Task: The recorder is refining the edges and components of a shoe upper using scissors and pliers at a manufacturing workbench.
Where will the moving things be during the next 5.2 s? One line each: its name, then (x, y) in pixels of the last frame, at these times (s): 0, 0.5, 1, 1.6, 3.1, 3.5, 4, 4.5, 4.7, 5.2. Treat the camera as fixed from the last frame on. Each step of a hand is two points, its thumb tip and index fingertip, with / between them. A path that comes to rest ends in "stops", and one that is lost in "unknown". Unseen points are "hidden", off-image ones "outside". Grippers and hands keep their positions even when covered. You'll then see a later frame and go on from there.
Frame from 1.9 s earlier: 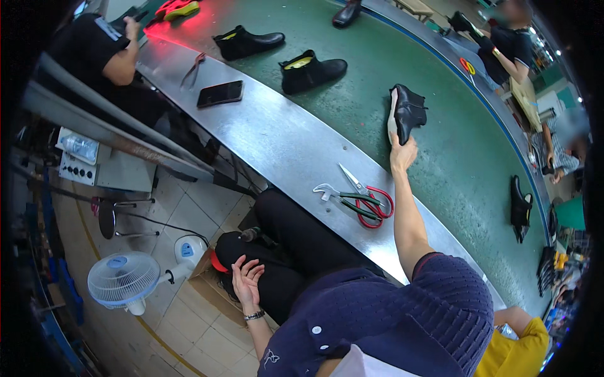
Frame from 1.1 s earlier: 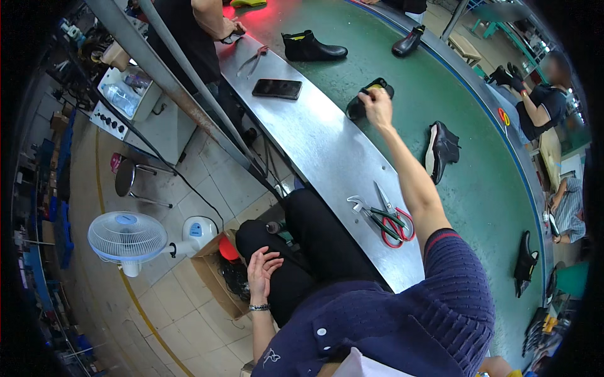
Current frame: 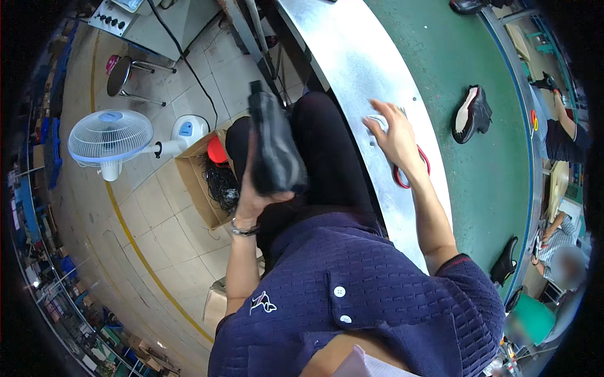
black ankle boot with white underside: (274, 146) (263, 175) (277, 159) (286, 163) stops
green-handled lasting pliers: (380, 125) (386, 137) (345, 126) (309, 138) (287, 120) (268, 106) (252, 94) (276, 115) (328, 91) (367, 105)
red-handled scissors: (412, 168) (412, 168) (412, 168) (412, 168) (412, 168) (412, 168) (412, 168) (412, 168) (412, 168) (409, 152)
thin black tie strip: hidden (247, 150) (265, 126) (273, 134) (274, 138) (275, 139) (272, 138) (272, 137) (271, 138) (268, 140)
left hand: (285, 191)/(261, 148) (249, 157)/(260, 154) (268, 130)/(280, 126) (274, 141)/(277, 134) (255, 130)/(257, 118) (256, 132)/(257, 120) (253, 129)/(249, 120) (251, 128)/(239, 121) (251, 127)/(242, 111) (245, 131)/(253, 113)
right hand: (368, 122)/(372, 104) (387, 140)/(388, 130) (348, 134)/(347, 108) (318, 148)/(310, 113) (309, 129)/(283, 99) (292, 119)/(262, 81) (274, 114)/(242, 74) (299, 127)/(272, 94) (332, 112)/(329, 77) (404, 150)/(415, 138)

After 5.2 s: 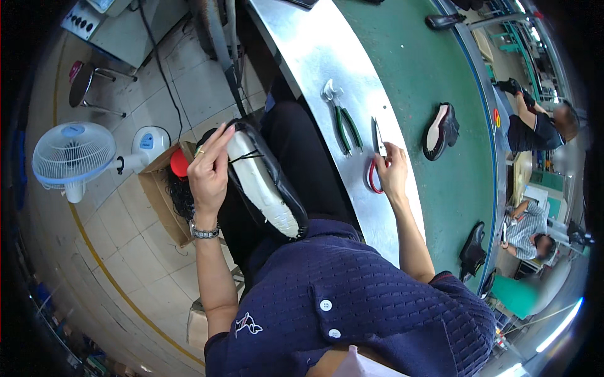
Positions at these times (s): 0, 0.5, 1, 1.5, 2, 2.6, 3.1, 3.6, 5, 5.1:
black ankle boot with white underside: (265, 181) (262, 178) (260, 178) (264, 184) (266, 185) (265, 177) (305, 99) (305, 90) (295, 99) (293, 99)
green-handled lasting pliers: (341, 115) (341, 115) (341, 115) (341, 115) (341, 115) (341, 115) (341, 115) (347, 116) (326, 102) (332, 95)
red-handled scissors: (379, 158) (356, 176) (296, 199) (331, 196) (383, 163) stops
thin black tie strip: (247, 156) (247, 152) (250, 149) (253, 150) (132, 196) hidden hidden hidden hidden hidden
left hand: (222, 147)/(231, 128) (260, 175)/(224, 153) (255, 181)/(239, 165) (243, 156)/(237, 150) (129, 212)/(124, 201) (174, 193)/(147, 186) (299, 100)/(286, 74) (291, 69)/(281, 74) (301, 121)/(290, 90) (301, 120)/(291, 88)
right hand: (375, 157)/(385, 145) (362, 200)/(356, 184) (307, 199)/(308, 224) (329, 201)/(335, 221) (375, 173)/(388, 170) (279, 194)/(287, 157) (352, 111)/(359, 99) (345, 112)/(347, 101) (349, 120)/(323, 90) (348, 111)/(323, 81)

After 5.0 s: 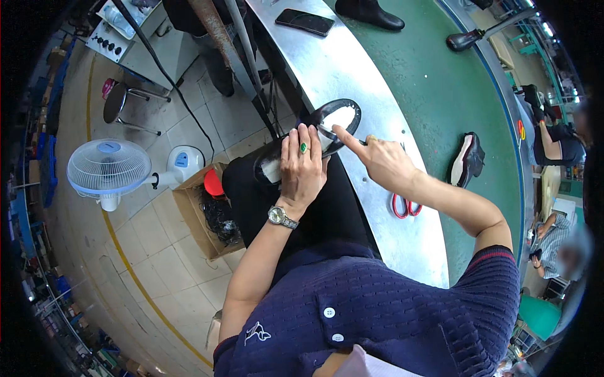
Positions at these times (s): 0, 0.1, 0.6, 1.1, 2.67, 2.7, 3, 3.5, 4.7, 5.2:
black ankle boot with white underside: (311, 141) (308, 142) (301, 144) (300, 145) (293, 150) (295, 149) (297, 149) (297, 148) (293, 151) (293, 157)
green-handled lasting pliers: (343, 139) (347, 133) (346, 101) (342, 120) (329, 163) (330, 163) (330, 160) (320, 123) (296, 144) (293, 153)
left hand: (323, 155)/(310, 127) (323, 154)/(311, 125) (322, 152)/(311, 125) (322, 150)/(310, 123) (286, 147)/(282, 118) (287, 147)/(282, 118) (289, 148)/(280, 119) (299, 161)/(292, 136) (287, 174)/(275, 146) (286, 175)/(272, 148)
right hand: (367, 153)/(341, 126) (364, 147)/(339, 118) (346, 126)/(345, 86) (347, 130)/(340, 96) (335, 170)/(327, 144) (335, 170)/(327, 144) (331, 171)/(320, 146) (334, 152)/(318, 113) (311, 160)/(295, 123) (308, 164)/(297, 125)

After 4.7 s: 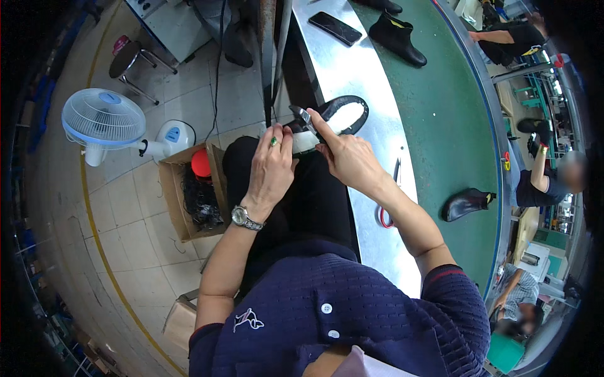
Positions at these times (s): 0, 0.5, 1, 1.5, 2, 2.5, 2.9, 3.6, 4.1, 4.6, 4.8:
black ankle boot with white underside: (312, 130) (314, 133) (299, 183) (272, 191) (271, 192) (279, 191) stops
green-handled lasting pliers: (312, 127) (308, 135) (339, 175) (288, 159) (295, 176) (284, 210) (290, 213) (259, 154) (271, 172) (276, 178) (264, 186)
left hand: (290, 158)/(287, 128) (289, 159)/(285, 128) (297, 203)/(256, 158) (262, 196)/(251, 186) (256, 200)/(251, 194) (265, 210)/(255, 188) (260, 181)/(280, 170) (269, 183)/(276, 161) (272, 191)/(277, 165) (258, 196)/(277, 182) (268, 202)/(273, 180)
right hand: (319, 148)/(315, 109) (315, 152)/(315, 111) (344, 190)/(339, 155) (301, 179)/(288, 136) (308, 193)/(290, 160) (304, 224)/(275, 196) (307, 226)/(282, 197) (283, 167)/(250, 143) (288, 184)/(259, 159) (292, 193)/(270, 168) (287, 197)/(257, 173)

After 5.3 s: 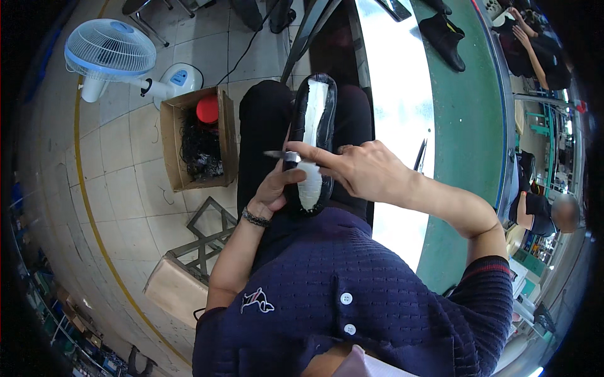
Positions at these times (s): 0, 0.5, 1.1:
green-handled lasting pliers: (301, 158) (303, 179) (300, 150)
left hand: (300, 173)/(304, 145) (314, 189)/(296, 144) (319, 200)/(303, 151)
right hand: (335, 169)/(297, 140) (334, 184)/(292, 161) (329, 170)/(299, 134)

